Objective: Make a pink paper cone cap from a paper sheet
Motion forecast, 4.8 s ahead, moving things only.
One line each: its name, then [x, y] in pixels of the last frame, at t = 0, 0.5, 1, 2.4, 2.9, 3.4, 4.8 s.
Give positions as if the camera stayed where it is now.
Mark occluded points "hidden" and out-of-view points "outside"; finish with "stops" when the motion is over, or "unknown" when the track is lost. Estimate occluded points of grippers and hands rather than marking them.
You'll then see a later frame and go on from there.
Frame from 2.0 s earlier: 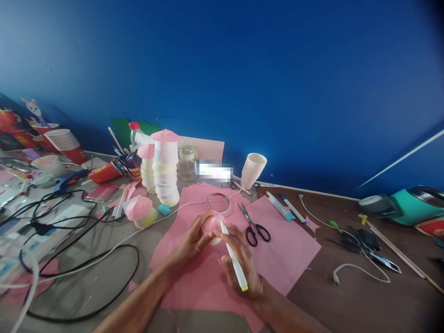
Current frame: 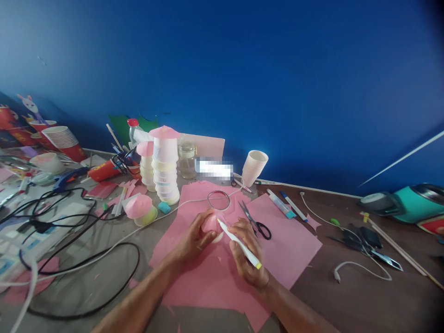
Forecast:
white marker with yellow end: [241, 245] [244, 248] [246, 245] [245, 245] [247, 246] [240, 244] [250, 246]

